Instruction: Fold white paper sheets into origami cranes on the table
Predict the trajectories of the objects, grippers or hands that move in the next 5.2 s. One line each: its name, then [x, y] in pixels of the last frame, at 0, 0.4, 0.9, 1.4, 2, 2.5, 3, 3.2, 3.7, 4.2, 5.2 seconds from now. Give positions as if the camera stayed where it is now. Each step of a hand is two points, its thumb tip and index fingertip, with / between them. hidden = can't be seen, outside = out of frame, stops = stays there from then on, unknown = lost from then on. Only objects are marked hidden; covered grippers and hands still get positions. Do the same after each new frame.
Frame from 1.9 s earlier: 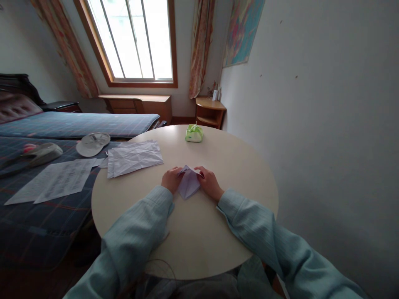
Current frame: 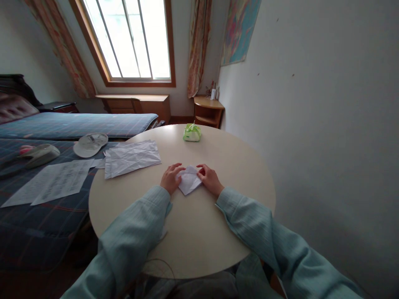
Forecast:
left hand: [179, 178]/[186, 170] [187, 180]/[191, 177] [186, 181]/[188, 172] [190, 197]/[191, 174] [191, 190]/[192, 174] [187, 189]/[193, 174] [185, 174]/[189, 173] [185, 174]/[188, 173] [187, 177]/[191, 175] [184, 178]/[190, 175] [182, 181]/[188, 172]
right hand: [198, 174]/[196, 168] [197, 175]/[191, 175] [198, 177]/[191, 176] [197, 177]/[191, 176] [195, 175]/[191, 176] [194, 174]/[191, 176] [192, 174]/[188, 176] [190, 181]/[188, 175] [193, 179]/[188, 177] [195, 180]/[188, 177] [198, 181]/[189, 176]

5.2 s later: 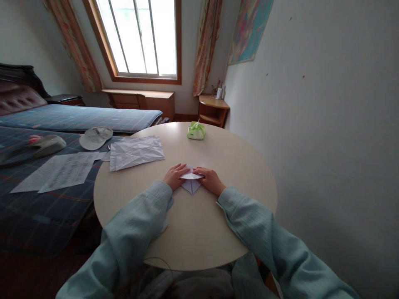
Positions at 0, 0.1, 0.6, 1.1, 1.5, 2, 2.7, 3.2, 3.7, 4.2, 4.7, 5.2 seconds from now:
folded white origami paper: [191, 179] [191, 180] [192, 180] [192, 180] [190, 178] [190, 172] [187, 172] [188, 170] stops
left hand: [184, 179]/[190, 170] [184, 179]/[190, 170] [184, 178]/[190, 170] [184, 178]/[190, 170] [185, 168]/[181, 161] [196, 181]/[200, 174] [190, 176]/[192, 171] [190, 177]/[193, 170] [191, 177]/[194, 171] [191, 177]/[193, 173] [191, 177]/[193, 172] [195, 181]/[195, 164]
right hand: [200, 179]/[191, 174] [200, 179]/[191, 174] [200, 178]/[191, 174] [200, 178]/[192, 174] [198, 172]/[193, 173] [200, 170]/[194, 168] [201, 174]/[202, 176] [200, 174]/[202, 177] [201, 174]/[202, 177] [201, 174]/[202, 177] [201, 174]/[202, 177] [196, 170]/[200, 178]

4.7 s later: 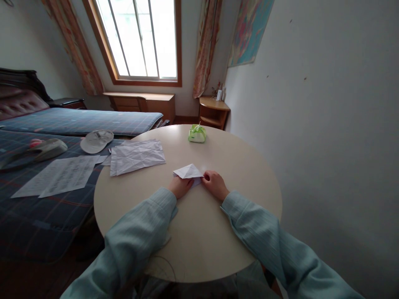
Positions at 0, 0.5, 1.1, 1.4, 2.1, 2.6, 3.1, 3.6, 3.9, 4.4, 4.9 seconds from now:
folded white origami paper: [190, 173] [191, 172] [195, 177] [191, 176] [192, 180] [190, 182] [189, 180] [191, 181] [193, 183] stops
left hand: [193, 181]/[195, 176] [197, 185]/[197, 167] [198, 183]/[200, 176] [195, 184]/[197, 175] [195, 182]/[197, 179] [198, 183]/[196, 179] [192, 181]/[194, 178] [194, 180]/[198, 178] [199, 182]/[196, 176] [192, 179]/[192, 177] [192, 180]/[195, 178]
right hand: [202, 178]/[204, 181] [198, 174]/[202, 182] [200, 172]/[202, 180] [197, 177]/[203, 178] [195, 184]/[193, 171] [194, 186]/[192, 170] [193, 189]/[193, 170] [193, 186]/[191, 172] [195, 185]/[192, 171] [194, 188]/[192, 172] [196, 181]/[192, 174]

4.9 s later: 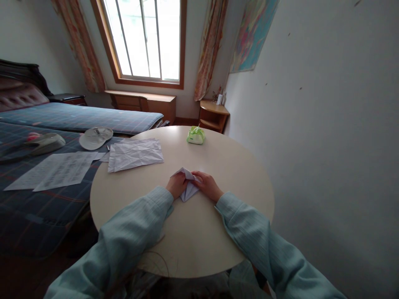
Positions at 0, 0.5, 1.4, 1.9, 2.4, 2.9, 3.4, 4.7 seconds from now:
folded white origami paper: [189, 184] [189, 186] [189, 187] [189, 184] [188, 190] [188, 192] [190, 187] [186, 171]
left hand: [188, 180]/[192, 179] [191, 178]/[188, 178] [191, 178]/[190, 179] [190, 174]/[191, 172] [193, 178]/[194, 176] [190, 174]/[192, 176] [189, 173]/[188, 164] [196, 186]/[198, 179]
right hand: [193, 181]/[189, 174] [193, 181]/[190, 174] [194, 180]/[190, 178] [194, 178]/[192, 181] [193, 180]/[191, 182] [193, 179]/[191, 181] [195, 179]/[195, 180] [197, 177]/[193, 169]

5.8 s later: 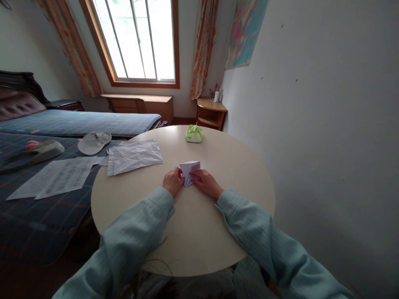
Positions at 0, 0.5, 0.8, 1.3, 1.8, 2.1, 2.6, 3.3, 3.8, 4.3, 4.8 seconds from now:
left hand: [183, 177]/[182, 174] [185, 179]/[185, 174] [186, 177]/[188, 175] [185, 178]/[188, 174] [185, 179]/[189, 175] [186, 178]/[189, 175] [186, 180]/[189, 175] [188, 181]/[193, 170] [188, 179]/[191, 175] [187, 179]/[191, 178] [188, 182]/[193, 181]
right hand: [192, 180]/[188, 174] [190, 183]/[187, 179] [191, 183]/[188, 179] [192, 183]/[188, 181] [191, 184]/[188, 183] [190, 184]/[188, 185] [192, 183]/[191, 186] [194, 181]/[190, 180] [196, 178]/[193, 175] stops

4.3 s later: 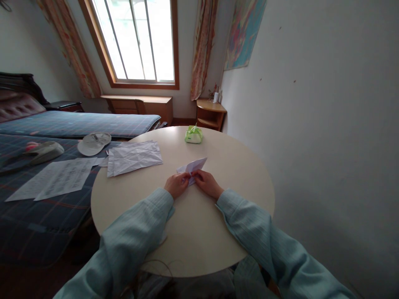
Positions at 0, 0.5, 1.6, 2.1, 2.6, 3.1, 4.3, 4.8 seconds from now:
folded white origami paper: [193, 169] [193, 170] [194, 170] [193, 170] [191, 169] [192, 173] [191, 178] [191, 181]
left hand: [187, 180]/[191, 178] [188, 182]/[193, 182] [190, 188]/[197, 189] [190, 188]/[197, 189] unknown

